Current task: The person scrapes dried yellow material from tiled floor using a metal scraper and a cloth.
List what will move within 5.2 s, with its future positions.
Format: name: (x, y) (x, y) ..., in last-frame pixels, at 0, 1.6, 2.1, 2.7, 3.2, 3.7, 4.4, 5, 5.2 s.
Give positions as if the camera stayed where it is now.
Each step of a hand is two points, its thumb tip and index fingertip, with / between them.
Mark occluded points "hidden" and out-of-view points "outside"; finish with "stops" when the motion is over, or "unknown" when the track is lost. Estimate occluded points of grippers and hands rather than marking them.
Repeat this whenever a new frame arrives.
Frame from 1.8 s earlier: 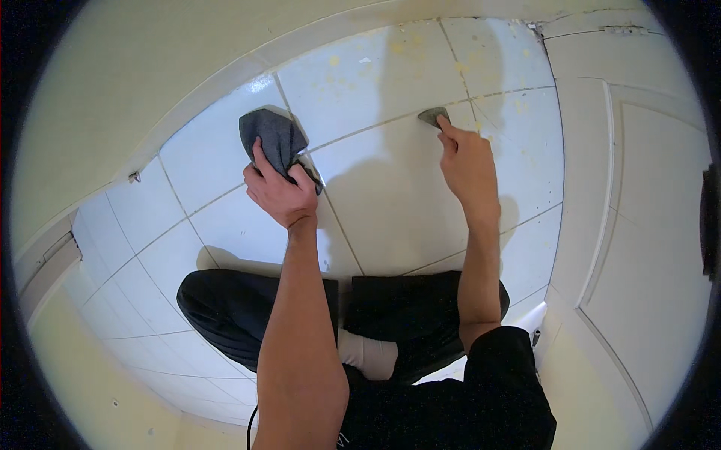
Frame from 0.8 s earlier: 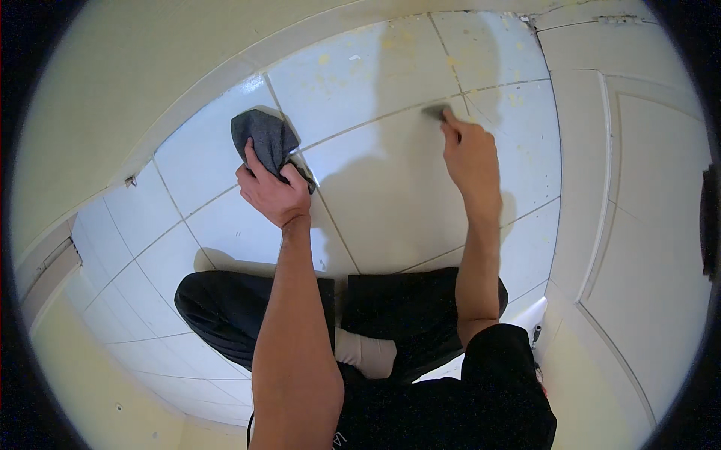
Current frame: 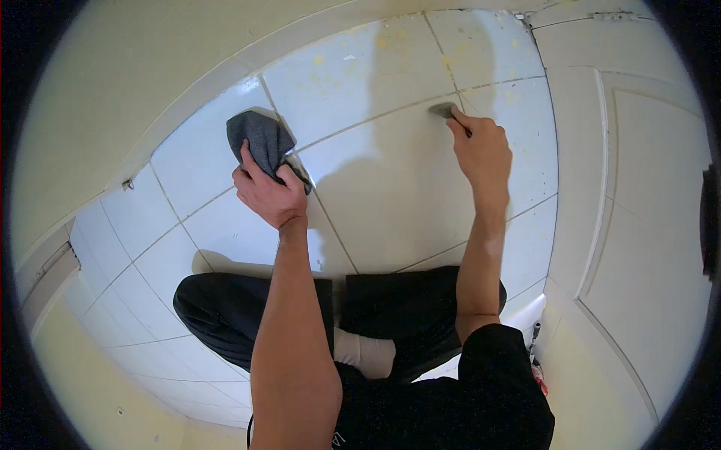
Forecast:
metal scraper: (453, 115) (457, 106) (453, 109) (459, 103) (455, 103) (462, 104) (453, 107) (438, 109) (436, 97)
right hand: (453, 122)/(455, 115) (454, 119)/(454, 106) (457, 120)/(455, 108) (462, 115)/(460, 103) (456, 116)/(453, 101) (459, 120)/(456, 105) (455, 115)/(453, 96) (438, 118)/(437, 96) (432, 121)/(433, 98)

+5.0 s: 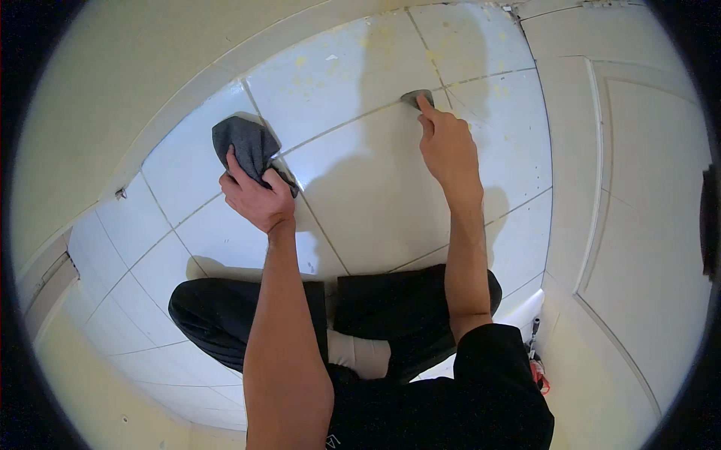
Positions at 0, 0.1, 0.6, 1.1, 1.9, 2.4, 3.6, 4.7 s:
metal scraper: (424, 106) (422, 93) (406, 96) (406, 107) (409, 90) (399, 89) (418, 83) (354, 106)
right hand: (424, 116)/(423, 93) (419, 118)/(418, 95) (402, 119)/(401, 92) (414, 117)/(428, 125) (420, 131)/(426, 100) (414, 141)/(412, 97) (443, 103)/(451, 101) (367, 128)/(358, 106)

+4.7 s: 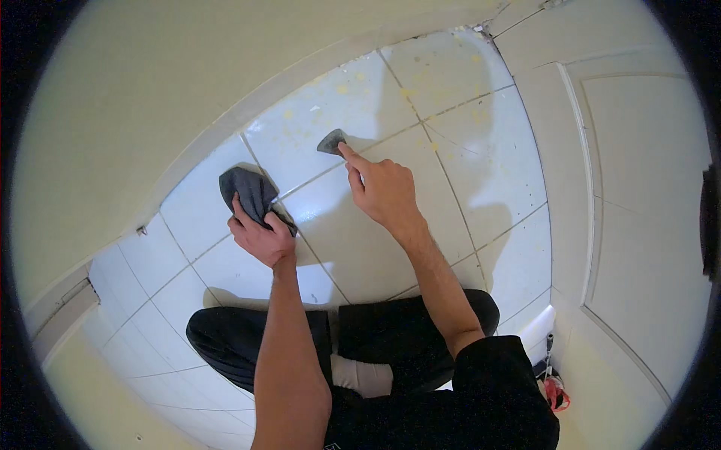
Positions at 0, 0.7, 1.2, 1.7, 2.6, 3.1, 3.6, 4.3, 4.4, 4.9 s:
right hand: (354, 169)/(344, 149) (343, 168)/(336, 147) (342, 170)/(333, 146) (345, 167)/(342, 143) (342, 167)/(353, 131) (339, 168)/(355, 129) (339, 168)/(350, 133) (339, 168)/(348, 139) (340, 169)/(348, 141) (345, 170)/(347, 157)

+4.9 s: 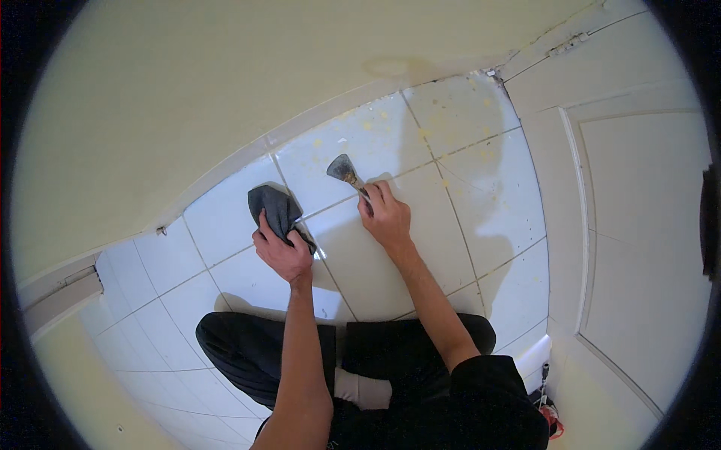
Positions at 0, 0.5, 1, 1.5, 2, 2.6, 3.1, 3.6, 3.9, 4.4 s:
right hand: (362, 199)/(365, 187) (362, 196)/(367, 178) (360, 196)/(365, 181) (362, 195)/(365, 174) (361, 198)/(372, 161) (362, 197)/(371, 165) stops

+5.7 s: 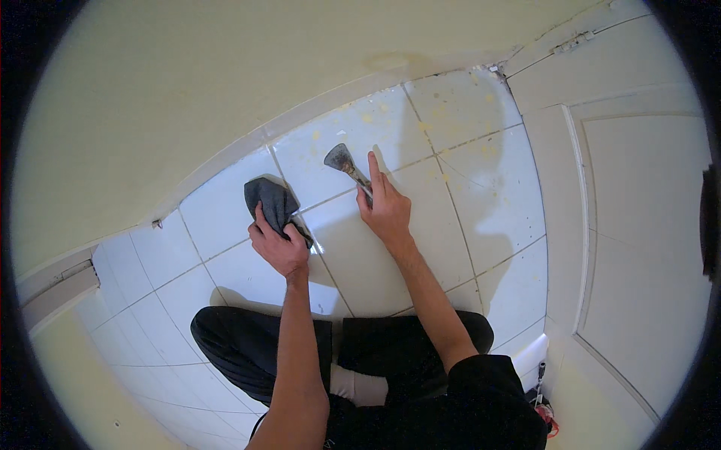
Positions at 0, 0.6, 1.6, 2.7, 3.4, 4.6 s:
metal scraper: (349, 169) (348, 169) (372, 164) (362, 176) (356, 170) (344, 175)
right hand: (361, 191)/(372, 155) (362, 189)/(366, 162) (375, 193)/(373, 172) (363, 196)/(365, 170) (357, 199)/(358, 174) (345, 204)/(346, 178)

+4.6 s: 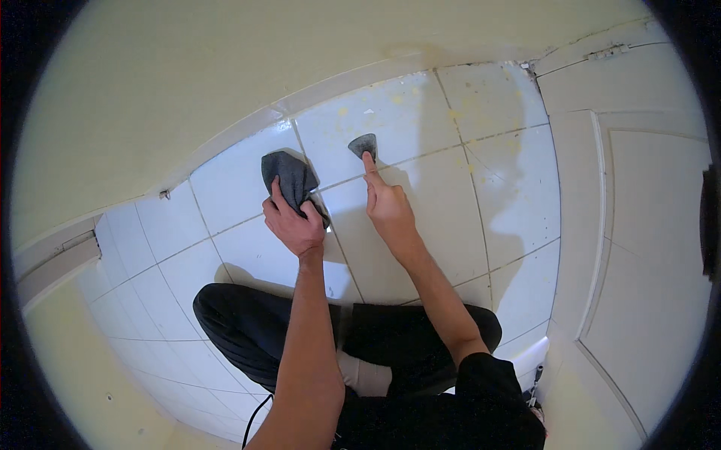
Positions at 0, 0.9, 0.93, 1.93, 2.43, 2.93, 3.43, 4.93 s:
metal scraper: (366, 155) (367, 156) (367, 161) (368, 156) (364, 153) (379, 148) (383, 156) (374, 155)
right hand: (365, 185)/(368, 159) (363, 183)/(375, 161) (364, 184)/(376, 162) (368, 182)/(376, 160) (366, 179)/(373, 156) (410, 173)/(415, 166) (414, 173)/(420, 167) (400, 179)/(402, 161)

